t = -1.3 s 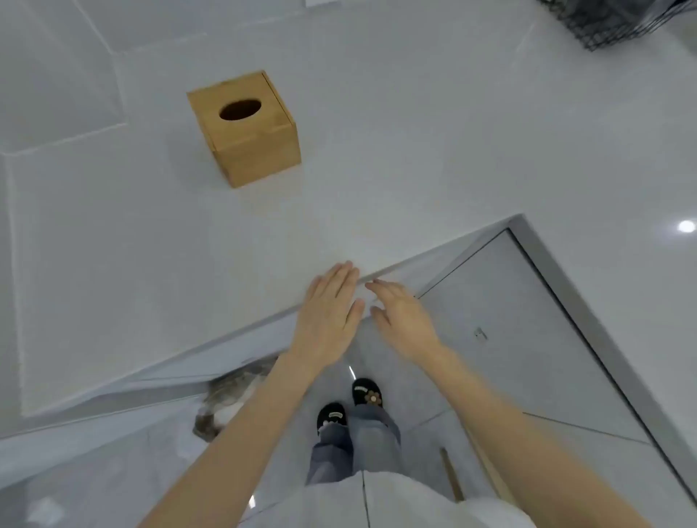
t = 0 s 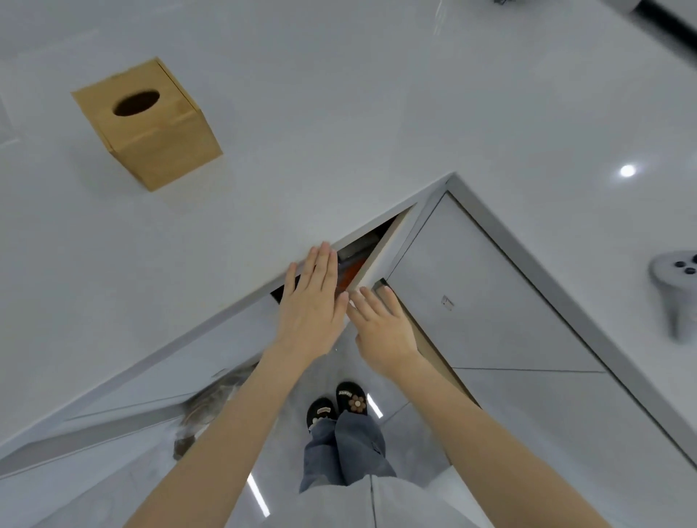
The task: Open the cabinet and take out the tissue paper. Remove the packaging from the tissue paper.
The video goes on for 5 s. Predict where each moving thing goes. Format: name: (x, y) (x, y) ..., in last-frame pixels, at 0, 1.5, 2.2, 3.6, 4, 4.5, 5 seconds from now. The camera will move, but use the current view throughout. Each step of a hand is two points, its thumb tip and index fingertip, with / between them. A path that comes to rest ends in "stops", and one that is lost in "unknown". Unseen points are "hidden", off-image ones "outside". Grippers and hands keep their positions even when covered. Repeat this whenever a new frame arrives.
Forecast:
grey cabinet door: (376, 272) (419, 234) stops
clear plastic bag: hidden hidden (352, 248) (402, 295) (406, 301) (336, 146) (316, 147)
white tissue stack: hidden hidden hidden (373, 273) (346, 313) (286, 175) (283, 173)
white tissue stack: hidden hidden (351, 245) (422, 310) (459, 298) (385, 133) (350, 135)
left hand: (345, 288)/(328, 248) (351, 269)/(338, 237) (346, 256)/(335, 230) (356, 280)/(344, 237) (366, 266)/(369, 260) (292, 143)/(249, 127) (266, 136)/(262, 140)
right hand: (356, 328)/(343, 293) (437, 296)/(438, 272) (362, 241)/(367, 230) (430, 299)/(431, 289) (465, 276)/(442, 263) (373, 107)/(373, 108) (342, 110)/(339, 108)

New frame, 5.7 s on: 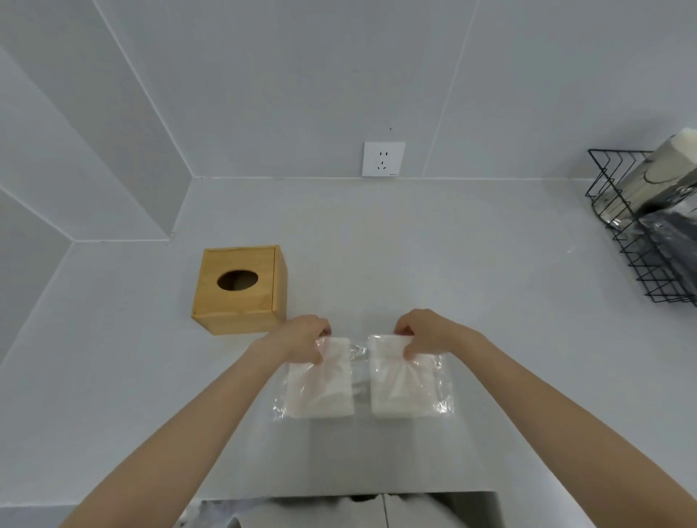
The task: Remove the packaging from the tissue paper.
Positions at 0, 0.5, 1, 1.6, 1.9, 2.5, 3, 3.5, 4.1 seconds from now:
clear plastic bag: (363, 377) (377, 267) (370, 305) (369, 306) (369, 308) (372, 337) (371, 343) (371, 341) (372, 309)
white tissue stack: (321, 380) (345, 268) (336, 302) (339, 306) (337, 306) (334, 311) (338, 307) (338, 302) (333, 240)
white tissue stack: (404, 378) (404, 268) (403, 303) (400, 305) (403, 306) (407, 310) (404, 306) (404, 304) (401, 246)
left hand: (320, 358)/(328, 333) (321, 259)/(332, 251) (317, 337)/(337, 324) (331, 316)/(335, 278) (316, 323)/(319, 326) (317, 396)/(317, 409) (325, 360)/(333, 331) (330, 320)/(333, 318) (328, 215)/(326, 213)
right hand: (411, 357)/(407, 341) (432, 269)/(419, 260) (420, 338)/(409, 328) (414, 305)/(408, 279) (420, 327)/(416, 329) (432, 400)/(421, 398) (417, 349)/(414, 329) (418, 328)/(408, 319) (414, 219)/(410, 220)

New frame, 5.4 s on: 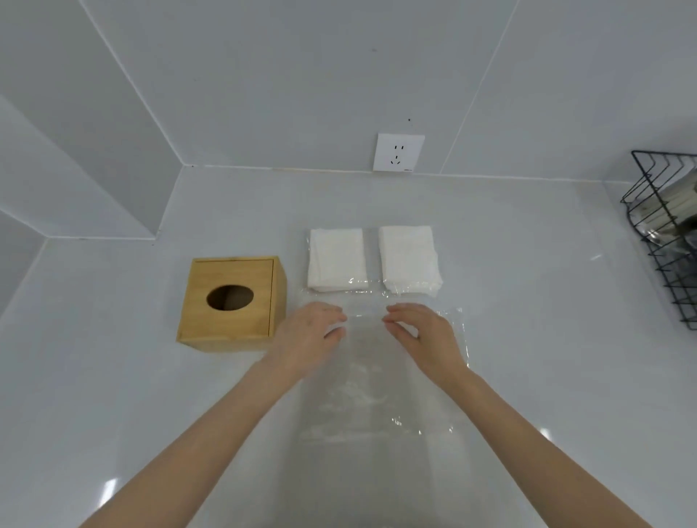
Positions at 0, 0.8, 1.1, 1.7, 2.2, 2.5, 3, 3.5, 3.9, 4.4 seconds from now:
clear plastic bag: (372, 327) (378, 331) (378, 329) (386, 331) (389, 337) (389, 348) (392, 357) (385, 358) (377, 366) (373, 353)
white tissue stack: (337, 259) (337, 259) (337, 259) (337, 259) (337, 259) (337, 259) (337, 259) (321, 290) (334, 343) (347, 388)
left hand: (344, 323)/(346, 310) (340, 413)/(342, 410) (339, 389)/(344, 384) (350, 406)/(357, 393) (308, 367)/(303, 355) (313, 366)/(306, 353) (316, 367)/(311, 357) (312, 361)/(313, 360) (301, 361)/(303, 357) (311, 418)/(310, 417)
right hand: (389, 324)/(383, 321) (366, 404)/(360, 396) (370, 391)/(368, 383) (350, 367)/(356, 329) (352, 384)/(351, 371) (360, 360)/(363, 333) (348, 297)/(360, 288) (329, 309)/(339, 308) (354, 349)/(361, 329) (363, 388)/(370, 370)

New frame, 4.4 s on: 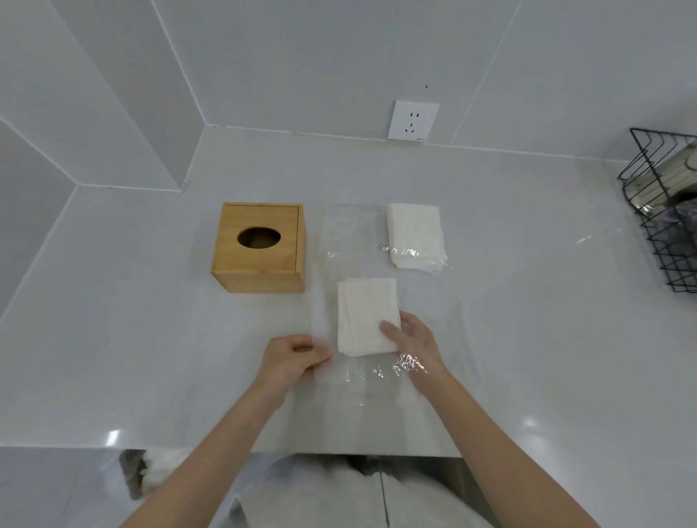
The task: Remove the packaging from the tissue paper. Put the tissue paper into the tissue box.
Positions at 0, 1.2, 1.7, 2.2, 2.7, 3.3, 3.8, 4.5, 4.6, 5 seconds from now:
clear plastic bag: (387, 299) (378, 278) (384, 280) stops
white tissue stack: (368, 316) (414, 380) (363, 327) (347, 315) (345, 317) stops
wooden tissue box lid: (259, 237) (259, 237) (259, 237) (259, 237) (259, 237) (259, 238) (257, 230) (257, 185) stops
left hand: (331, 350)/(329, 350) (322, 329)/(313, 323) (347, 294)/(355, 299) (329, 303)/(328, 307) (320, 307)/(315, 312) (252, 272)/(235, 214) (243, 259)/(235, 214) (223, 148)/(230, 187) (220, 149)/(230, 182) (306, 238)/(313, 232)
right hand: (378, 325)/(384, 315) (442, 362)/(402, 343) (378, 314)/(361, 304) (387, 308)/(386, 306) (377, 314)/(382, 310) (271, 270)/(284, 223) (271, 249)/(288, 237) (274, 141)/(290, 186) (275, 142)/(290, 188) (350, 256)/(344, 253)

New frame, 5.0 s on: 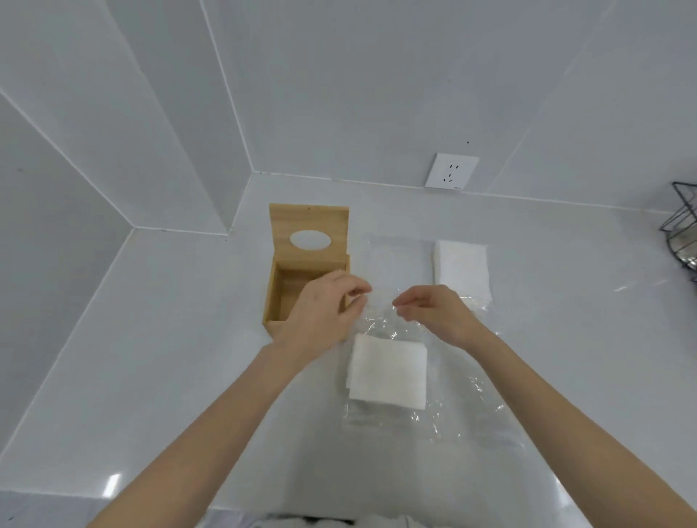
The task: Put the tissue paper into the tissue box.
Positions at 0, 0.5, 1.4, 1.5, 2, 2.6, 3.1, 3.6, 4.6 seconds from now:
white tissue stack: (388, 371) (394, 374) (382, 322) (365, 309) (304, 287) (309, 282) (309, 291) (310, 298) (313, 298)
left hand: (361, 296)/(367, 289) (369, 353)/(379, 338) (365, 319)/(369, 299) (339, 303)/(347, 287) (278, 268)/(281, 266) (282, 261)/(281, 262) (284, 263)/(278, 276) (282, 295)/(271, 306) (290, 298)/(291, 301)
right hand: (399, 311)/(392, 307) (405, 363)/(406, 336) (402, 306)/(403, 295) (386, 291)/(385, 279) (332, 269)/(336, 262) (338, 262)/(345, 251) (338, 270)/(345, 265) (338, 291)/(338, 289) (322, 307)/(333, 297)

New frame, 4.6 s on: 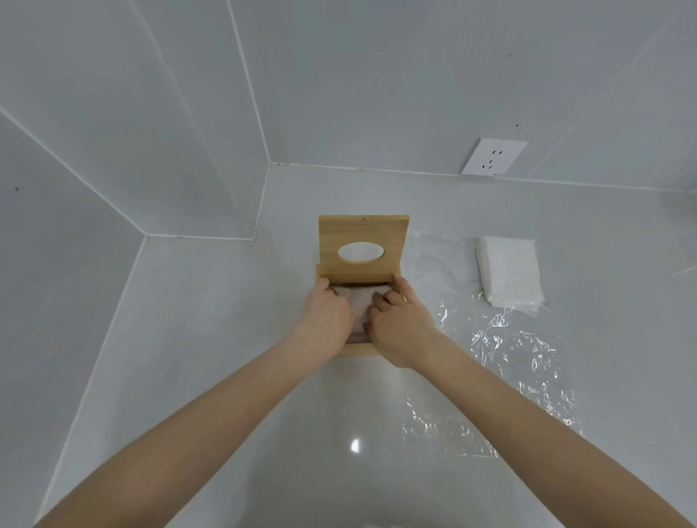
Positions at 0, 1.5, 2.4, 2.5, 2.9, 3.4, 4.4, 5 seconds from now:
clear plastic bag: (488, 340) (478, 346) (486, 341) (481, 339) (474, 343) (475, 345) (471, 346) (474, 338)
white tissue stack: (510, 272) (510, 272) (510, 272) (510, 272) (510, 272) (510, 272) (510, 296) (514, 369)
left hand: (335, 312)/(335, 314) (487, 425)/(485, 382) (524, 399)/(526, 398) (524, 401)/(523, 397) (534, 375)/(506, 344) (473, 316)/(457, 290) (482, 313)/(456, 287) (488, 363)/(467, 326)
right hand: (371, 321)/(378, 307) (493, 427)/(496, 393) (500, 389)/(496, 354) (497, 370)/(506, 333) (504, 346)/(496, 329) (510, 298)/(534, 287) (517, 309)/(526, 310) (522, 390)/(527, 379)

